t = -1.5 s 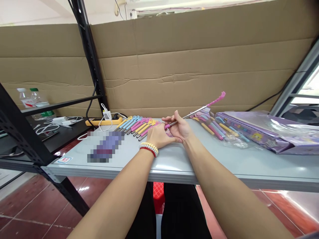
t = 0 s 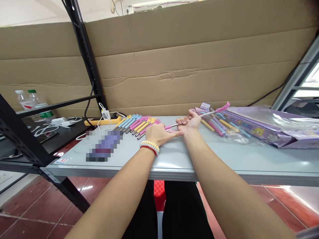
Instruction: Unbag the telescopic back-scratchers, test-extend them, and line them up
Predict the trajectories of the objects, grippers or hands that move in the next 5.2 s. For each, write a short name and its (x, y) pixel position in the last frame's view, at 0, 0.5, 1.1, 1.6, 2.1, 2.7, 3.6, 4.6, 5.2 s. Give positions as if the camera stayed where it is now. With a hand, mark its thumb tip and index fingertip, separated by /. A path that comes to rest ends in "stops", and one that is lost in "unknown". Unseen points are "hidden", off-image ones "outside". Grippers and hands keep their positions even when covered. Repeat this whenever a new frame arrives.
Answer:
pink telescopic back-scratcher: (200, 116) (206, 111) (208, 103) (229, 121) (196, 96) (178, 91) hidden (175, 121) (171, 124)
pink handle grip: (167, 127) (168, 127) (164, 125) (158, 123) (159, 122) (168, 125) (187, 138) stops
left hand: (181, 133)/(164, 135) (182, 132)/(169, 131) (168, 126)/(166, 127) (162, 125)/(160, 127) (160, 125)/(160, 128) (170, 128)/(168, 127) (167, 125)/(164, 133) (150, 120)/(153, 128) (143, 121)/(146, 127)
right hand: (188, 111)/(191, 119) (181, 106)/(181, 122) (169, 109)/(171, 119) (200, 116)/(195, 120) (187, 109)/(183, 117) (173, 119)/(176, 123) unknown

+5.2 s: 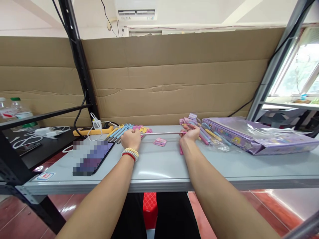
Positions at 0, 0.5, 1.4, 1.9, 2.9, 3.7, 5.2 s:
pink telescopic back-scratcher: (162, 133) (161, 134) (166, 133) (161, 130) (157, 128) (149, 134) (150, 134)
left hand: (135, 131)/(138, 137) (135, 132)/(138, 137) (148, 131)/(146, 142) (142, 129)/(141, 139) (148, 134)/(147, 135) (143, 143)/(142, 143) (145, 141)/(144, 141)
right hand: (195, 125)/(191, 126) (192, 126)/(190, 126) (189, 125)/(185, 122) (188, 118)/(182, 120) unknown

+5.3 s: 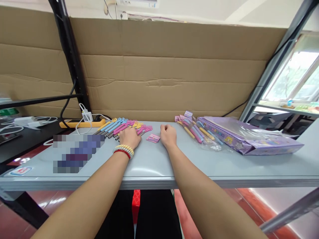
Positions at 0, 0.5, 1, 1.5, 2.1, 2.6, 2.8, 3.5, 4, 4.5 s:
pink telescopic back-scratcher: (145, 131) (145, 131) (145, 131) (142, 126) (140, 125) (133, 122) (135, 123) (132, 124) stops
bunch of unwrapped colorful back-scratchers: (119, 127) (119, 127) (119, 127) (119, 126) (118, 126) (114, 125) (112, 126) (116, 127) stops
left hand: (138, 137)/(137, 136) (138, 135)/(130, 131) (139, 133)/(131, 128) (139, 130)/(129, 126) (136, 129)/(126, 123) (128, 127)/(120, 123) (133, 127)/(125, 122) (145, 132)/(145, 132) (138, 131)/(139, 132) (138, 132)/(139, 132)
right hand: (163, 125)/(162, 131) (162, 126)/(162, 132) (160, 126)/(160, 132) (159, 126)/(159, 132) (158, 126)/(159, 132) (159, 127)/(160, 133) (161, 126)/(161, 132) (162, 129)/(161, 132) (178, 131)/(182, 128) (174, 134)/(186, 132)

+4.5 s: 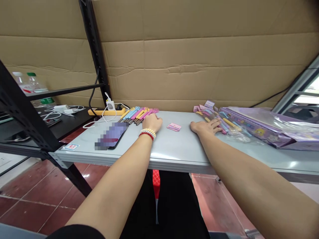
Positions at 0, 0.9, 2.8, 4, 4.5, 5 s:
purple telescopic back-scratcher: hidden hidden hidden (179, 118) (177, 106) (160, 110)
clear plastic sleeve: hidden hidden hidden (177, 116) (174, 103) (153, 105)
purple printed header card: hidden hidden hidden (166, 110) (164, 95) (136, 94)
left hand: (158, 119)/(158, 120) (159, 120)/(159, 121) (159, 120)/(158, 120) (160, 121)/(159, 122) (165, 115)/(164, 123) (167, 107)/(167, 115)
right hand: (194, 124)/(207, 122) (198, 122)/(203, 122) (209, 120)/(215, 118) (185, 125)/(188, 124) (186, 115)/(184, 113) (173, 122)/(169, 117)

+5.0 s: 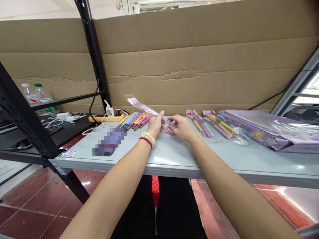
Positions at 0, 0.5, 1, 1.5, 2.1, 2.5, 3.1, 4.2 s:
clear plastic sleeve: (151, 112) (142, 112) (146, 113) (146, 116) (146, 116) (147, 117) (147, 114) (161, 122)
purple printed header card: (134, 102) (119, 107) (124, 109) (123, 114) (122, 113) (123, 114) (126, 109) (143, 111)
left hand: (164, 112)/(164, 121) (154, 111)/(156, 115) (156, 111)/(156, 116) (157, 114)/(157, 117) (157, 114)/(156, 117) (158, 112)/(156, 117) (154, 111)/(152, 115) (159, 116)/(157, 117)
right hand: (170, 127)/(166, 122) (176, 123)/(173, 124) (171, 121)/(176, 128) (171, 122)/(172, 128) (171, 123)/(170, 126) (172, 123)/(170, 124) (171, 124)/(174, 126) unknown

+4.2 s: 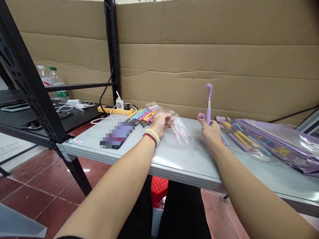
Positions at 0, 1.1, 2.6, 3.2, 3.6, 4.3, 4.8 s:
clear plastic sleeve: (173, 122) (175, 144) (164, 180) (168, 204) (169, 216) (156, 171) (154, 176)
purple printed header card: (155, 108) (194, 119) (193, 134) (167, 152) (172, 157) (175, 121) (177, 129)

